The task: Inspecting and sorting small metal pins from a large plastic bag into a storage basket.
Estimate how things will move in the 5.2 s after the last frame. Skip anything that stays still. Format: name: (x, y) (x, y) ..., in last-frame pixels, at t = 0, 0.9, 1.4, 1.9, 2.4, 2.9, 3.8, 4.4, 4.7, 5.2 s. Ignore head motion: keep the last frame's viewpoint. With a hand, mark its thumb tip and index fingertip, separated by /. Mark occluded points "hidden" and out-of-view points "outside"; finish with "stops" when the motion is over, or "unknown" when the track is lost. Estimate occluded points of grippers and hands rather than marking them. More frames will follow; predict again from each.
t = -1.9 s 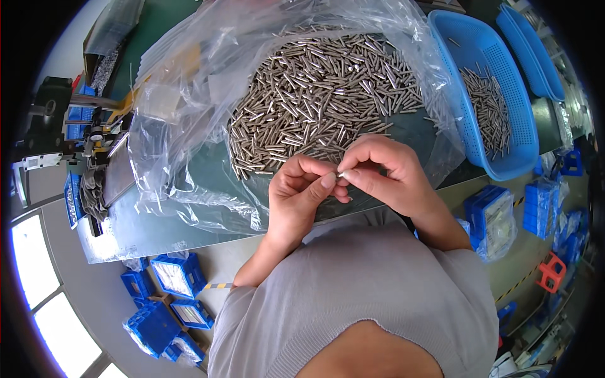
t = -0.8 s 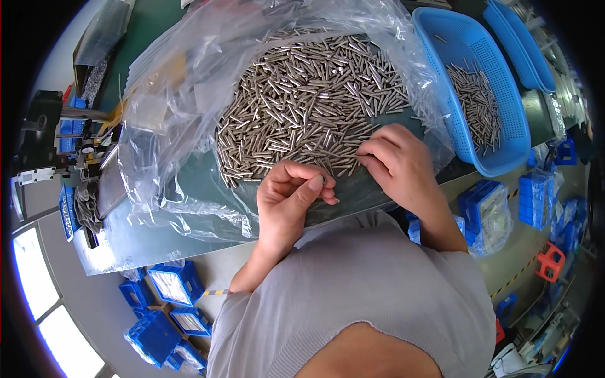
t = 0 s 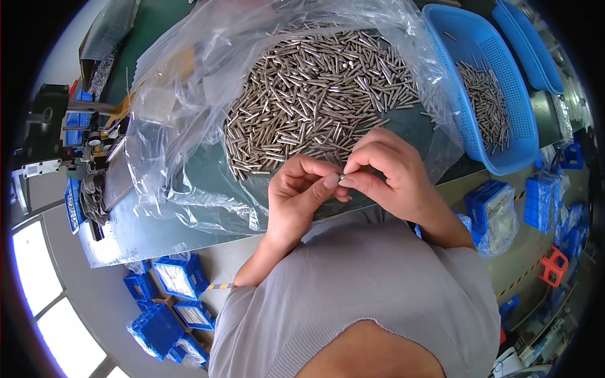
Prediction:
small metal pin: hidden hidden (353, 163) (343, 175) (377, 162) hidden hidden hidden hidden hidden
small metal pin: hidden hidden hidden hidden hidden (351, 162) (334, 176) (381, 166) hidden hidden
left hand: (332, 177)/(332, 173) (321, 171)/(323, 169) (325, 173)/(326, 170) (329, 176)/(330, 171) (329, 178)/(329, 176) (322, 172)/(323, 170) (328, 177)/(327, 173) (331, 178)/(330, 177) (328, 175)/(328, 174) (325, 174)/(324, 172)
right hand: (349, 175)/(357, 167) (378, 161)/(377, 150) (365, 159)/(370, 152) (353, 171)/(361, 166) (396, 159)/(406, 154) (368, 173)/(368, 162) (338, 180)/(345, 171) (398, 159)/(409, 155) (478, 126)/(485, 123) (358, 166)/(359, 160)

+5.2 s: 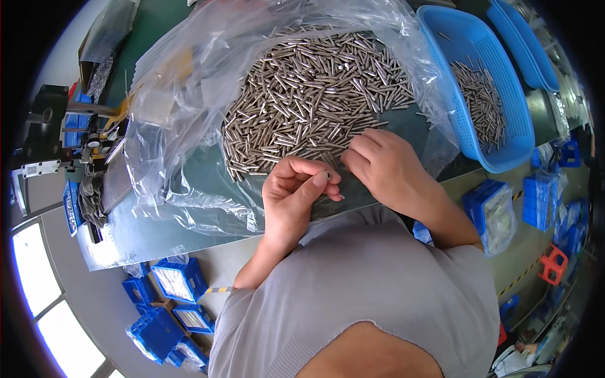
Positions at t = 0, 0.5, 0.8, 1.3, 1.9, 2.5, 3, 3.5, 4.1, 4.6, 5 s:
small metal pin: hidden hidden hidden hidden (355, 171) (332, 176) hidden hidden hidden hidden hidden
small metal pin: hidden hidden hidden hidden hidden hidden hidden hidden (339, 170) (329, 175) (503, 118)
left hand: (321, 174)/(321, 173) (323, 177)/(323, 173) (330, 183)/(329, 181) (326, 179)/(326, 176) stops
right hand: (354, 166)/(355, 161) (346, 172)/(347, 166) (342, 182)/(347, 177) (434, 140)/(438, 131) (365, 167)/(363, 163) (342, 175)/(343, 170) (503, 123)/(509, 117) (359, 159)/(361, 151) (353, 165)/(351, 163) (338, 174)/(340, 167) (501, 127)/(506, 123)

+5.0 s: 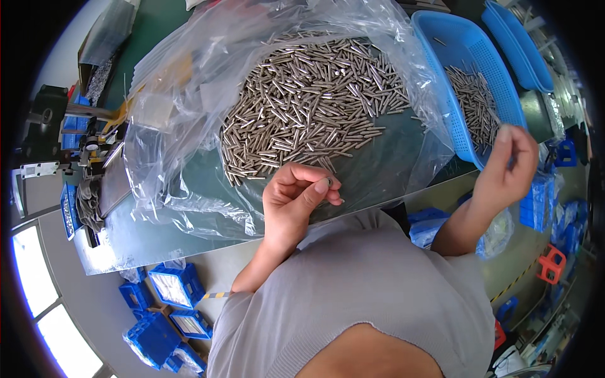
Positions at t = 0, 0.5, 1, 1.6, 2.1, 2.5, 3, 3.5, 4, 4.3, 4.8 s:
small metal ring gauge: (329, 181) (327, 181) (324, 178) (327, 180) (328, 182) (326, 180) (327, 180) (325, 180) (324, 180) (316, 179) (296, 183)
small metal pin: hidden (341, 157) (342, 160) (341, 176) (331, 180) (475, 114) hidden hidden hidden hidden hidden
small metal pin: hidden hidden hidden hidden hidden hidden (349, 151) (340, 175) (326, 179) (405, 142) hidden
left hand: (323, 183)/(322, 179) (321, 180)/(321, 178) (319, 177)/(319, 176) (321, 179)/(320, 176) (325, 184)/(324, 180) (321, 180)/(321, 178) (321, 179)/(320, 177) (319, 179)/(321, 177) (319, 181)/(320, 178) (313, 180)/(314, 176) (286, 183)/(288, 181)
right hand: (494, 128)/(498, 123) (356, 160)/(358, 152) (358, 162)/(357, 154) (357, 170)/(363, 166) (339, 181)/(347, 176) (484, 126)/(489, 123) (361, 155)/(364, 145) (354, 167)/(355, 166) (333, 179)/(337, 172) (426, 144)/(429, 139) (327, 174)/(329, 163)

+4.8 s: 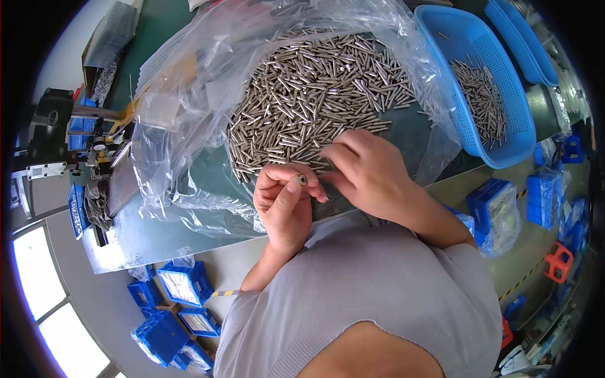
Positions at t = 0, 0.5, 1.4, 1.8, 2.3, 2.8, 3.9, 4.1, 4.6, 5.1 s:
small metal ring gauge: (302, 180) (313, 178) (324, 176) (329, 180) (331, 180) (328, 179) (324, 169) (317, 170) (320, 173) (322, 176)
left hand: (293, 179)/(295, 177) (304, 180)/(305, 176) (316, 177)/(317, 173) (324, 181)/(323, 176) (325, 180)/(325, 178) (321, 177)/(321, 175) (316, 174)/(315, 167) (313, 173)/(311, 166) (313, 175)/(311, 170) (317, 177)/(316, 172)
right hand: (335, 170)/(336, 159) (360, 154)/(358, 143) (349, 170)/(347, 162) (339, 184)/(345, 174) (344, 181)/(349, 177) (341, 179)/(344, 177) (473, 114)/(480, 109) (354, 167)/(354, 156) (343, 163)/(349, 160) (342, 166)/(341, 162)

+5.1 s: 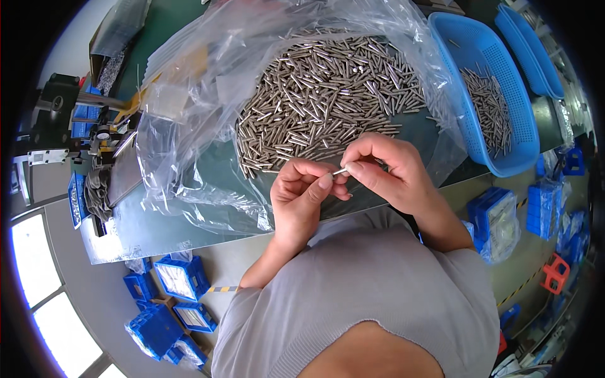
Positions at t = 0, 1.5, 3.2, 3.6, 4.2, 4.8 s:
small metal pin: hidden hidden hidden (358, 157) (344, 174) (343, 177)
right hand: (352, 166)/(351, 162) (346, 165)/(352, 161) (383, 148)/(382, 140) (367, 159)/(367, 152) (358, 172)/(361, 165) (341, 190)/(353, 174)

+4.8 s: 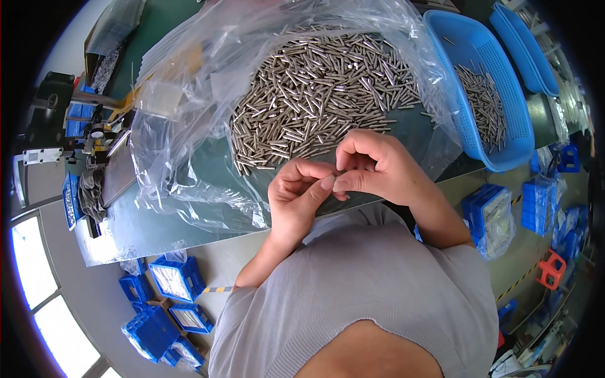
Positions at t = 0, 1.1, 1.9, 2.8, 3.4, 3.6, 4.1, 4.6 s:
small metal pin: hidden hidden hidden hidden (366, 157) (366, 157) (357, 164) (349, 173)
right hand: (336, 185)/(348, 170) (473, 116)/(481, 106) (354, 163)/(357, 159) (346, 165)/(347, 156) (480, 115)/(486, 107) (374, 167)/(377, 157) (371, 169)/(373, 162) (365, 169)/(374, 166)

